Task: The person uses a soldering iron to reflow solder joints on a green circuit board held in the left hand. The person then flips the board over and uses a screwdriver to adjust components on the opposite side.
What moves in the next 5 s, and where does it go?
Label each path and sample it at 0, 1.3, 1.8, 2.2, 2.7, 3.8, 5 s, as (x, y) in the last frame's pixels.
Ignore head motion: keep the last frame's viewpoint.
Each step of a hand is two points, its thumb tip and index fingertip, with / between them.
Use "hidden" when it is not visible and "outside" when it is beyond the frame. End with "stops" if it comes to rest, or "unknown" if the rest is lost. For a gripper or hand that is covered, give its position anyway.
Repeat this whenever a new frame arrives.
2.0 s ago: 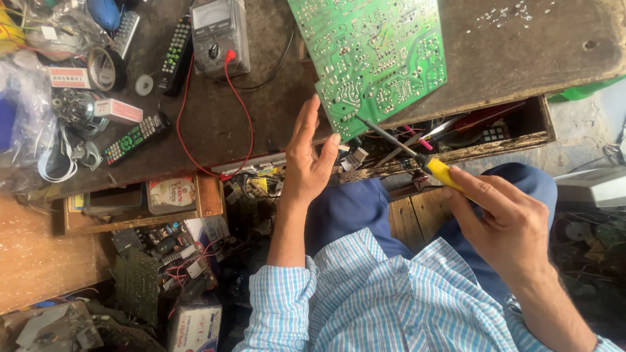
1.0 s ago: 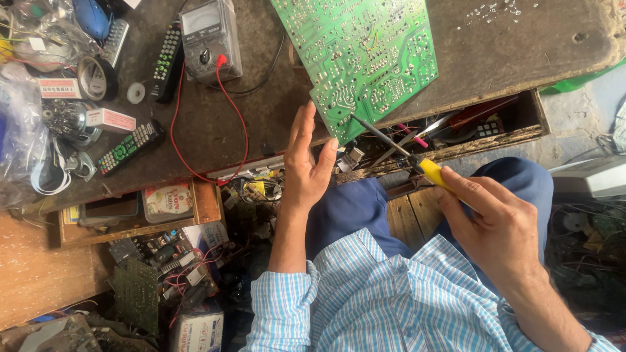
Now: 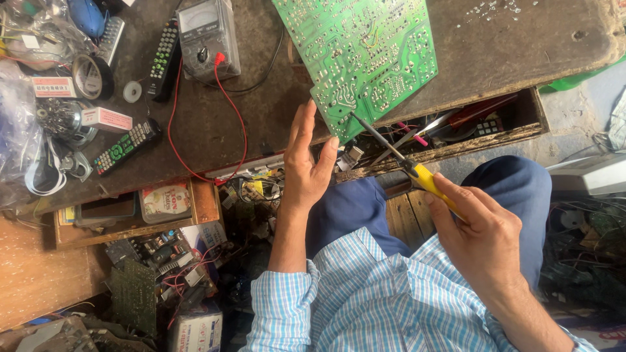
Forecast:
yellow-handled soldering iron: (415, 171) (451, 167) (462, 171) (425, 162) (417, 161) (416, 169) (407, 166)
right hand: (432, 198)/(438, 175) (468, 205)/(476, 183) (481, 193)/(489, 173) (448, 191)/(449, 170) (442, 189)/(440, 168) (439, 201)/(440, 178) (433, 188)/(434, 169)

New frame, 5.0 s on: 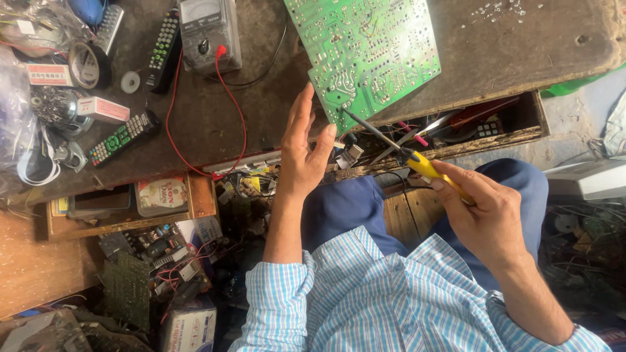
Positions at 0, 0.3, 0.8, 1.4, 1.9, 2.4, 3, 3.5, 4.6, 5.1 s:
yellow-handled soldering iron: (413, 160) (455, 141) (405, 119) (380, 105) (392, 93) (436, 99) (514, 199) hidden hidden hidden
large green and brown circuit board: (366, 47) (371, 40) (352, 34) (342, 36) (341, 38) (339, 35) (338, 36) (320, 2) outside outside
left hand: (332, 127)/(308, 84) (323, 127)/(303, 83) (294, 127)/(275, 81) (280, 126)/(261, 80) (278, 124)/(260, 79) (276, 120)/(258, 74) (276, 121)/(260, 71) (260, 80)/(246, 32) outside outside
right hand: (439, 184)/(440, 164) (483, 163)/(495, 136) (437, 129)/(435, 102) (410, 106)/(406, 86) (421, 94)/(414, 79) (466, 122)/(475, 96) (511, 202)/(503, 202) (380, 98)/(380, 93) unknown

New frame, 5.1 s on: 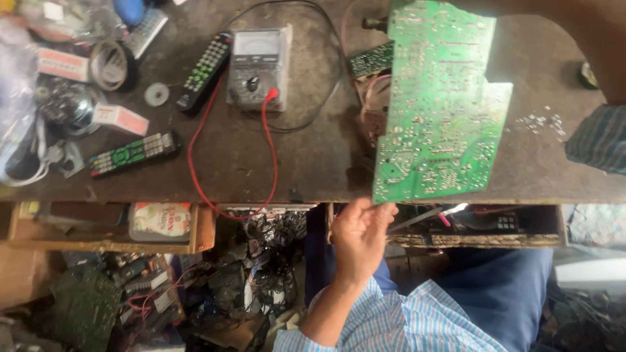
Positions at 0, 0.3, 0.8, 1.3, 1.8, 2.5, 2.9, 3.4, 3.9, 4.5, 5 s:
large green and brown circuit board: (438, 106) (421, 151) (457, 162) (391, 201) (364, 205) (396, 222) stops
long screwdriver with red-orange handle: (455, 242) (455, 242) (455, 242) (455, 242) (455, 242) (455, 242) (455, 242) (455, 242) (473, 321) outside outside
wooden drawer full of tools and wires: (448, 226) (448, 226) (448, 226) (448, 226) (448, 226) (444, 319) (435, 310) (440, 308) (432, 296) (441, 295) (441, 295)
left hand: (392, 217)/(389, 212) (354, 219)/(353, 218) (378, 249)/(386, 247) (345, 300)/(339, 301) (319, 309)/(315, 310) outside/(357, 342) outside (340, 350)/(348, 344) (359, 345)/(360, 333) outside/(362, 350) outside

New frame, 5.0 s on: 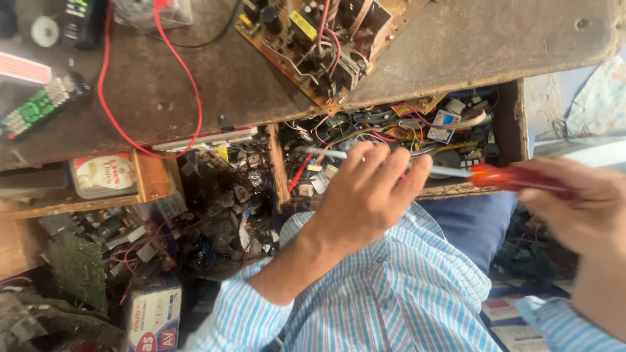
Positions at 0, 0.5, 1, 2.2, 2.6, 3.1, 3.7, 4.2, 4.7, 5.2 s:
large green and brown circuit board: (323, 41) (323, 41) (323, 41) (323, 41) (323, 41) (349, 32) (353, 18) (348, 8) (347, 3) outside
long screwdriver with red-orange handle: (469, 175) (424, 232) (559, 202) (395, 183) (478, 196) (461, 179) (455, 171) (456, 174) (471, 171) (452, 168)
left hand: (407, 184)/(415, 163) (417, 246)/(408, 241) (47, 178)/(105, 181) (311, 132)/(350, 156) (353, 134)/(333, 114) (371, 109)/(308, 59) (362, 95)/(304, 33) (352, 86)/(292, 21) (349, 81)/(290, 11) (346, 73)/(284, 2)
right hand: (521, 190)/(519, 170) (458, 272)/(452, 241) (547, 220)/(576, 187) (419, 222)/(416, 207) (502, 232)/(522, 210) (494, 215)/(506, 192) (481, 193)/(492, 173) (468, 191)/(474, 170) (488, 190)/(494, 158) (452, 176)/(459, 153)

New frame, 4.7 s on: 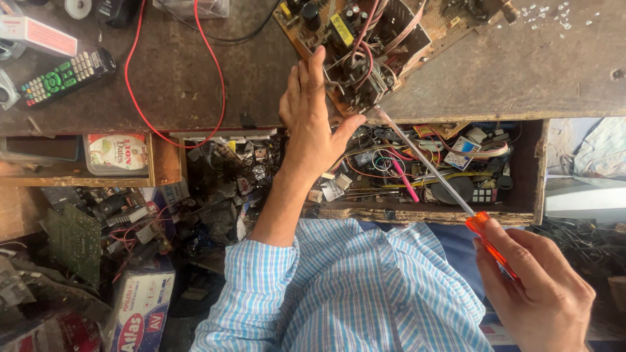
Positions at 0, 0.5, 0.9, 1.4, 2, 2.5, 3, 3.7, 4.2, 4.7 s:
large green and brown circuit board: (372, 37) (371, 30) (364, 24) (362, 31) (373, 31) (360, 15) (345, 6) (340, 15) (333, 21) (323, 19)
long screwdriver with red-orange handle: (468, 212) (450, 204) (464, 196) (485, 179) (505, 219) (411, 169) stops
black flyback transformer with red wires: (368, 80) (368, 80) (368, 80) (368, 80) (368, 80) (368, 80) (355, 78) outside outside outside
left hand: (364, 120)/(317, 53) (362, 113)/(313, 44) (352, 109)/(301, 40) (345, 118)/(294, 52) (342, 122)/(297, 53) (337, 118)/(286, 50) (318, 101)/(259, 26) (314, 113)/(257, 39) (304, 118)/(242, 48) (289, 73)/(275, 51)
right hand: (481, 249)/(491, 223) (449, 226)/(459, 207) (461, 224)/(463, 190) (481, 214)/(482, 176) (511, 247)/(506, 213) (362, 94)/(376, 64) (319, 75)/(326, 56) outside outside outside

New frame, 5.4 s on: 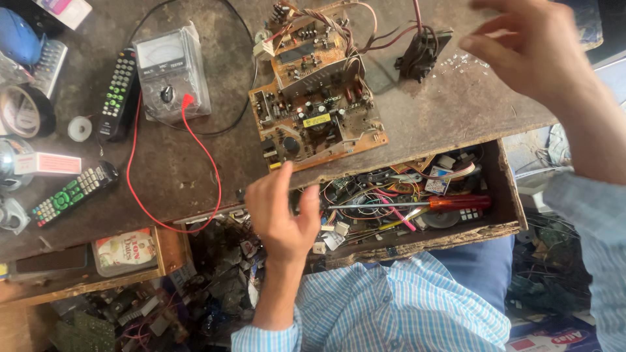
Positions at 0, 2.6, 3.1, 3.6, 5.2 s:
large green and brown circuit board: (313, 96) (313, 96) (313, 96) (313, 96) (267, 71)
left hand: (312, 184)/(287, 164) (362, 192)/(348, 178) (345, 174)/(331, 163) (348, 161)/(337, 157) (247, 124)/(248, 106)

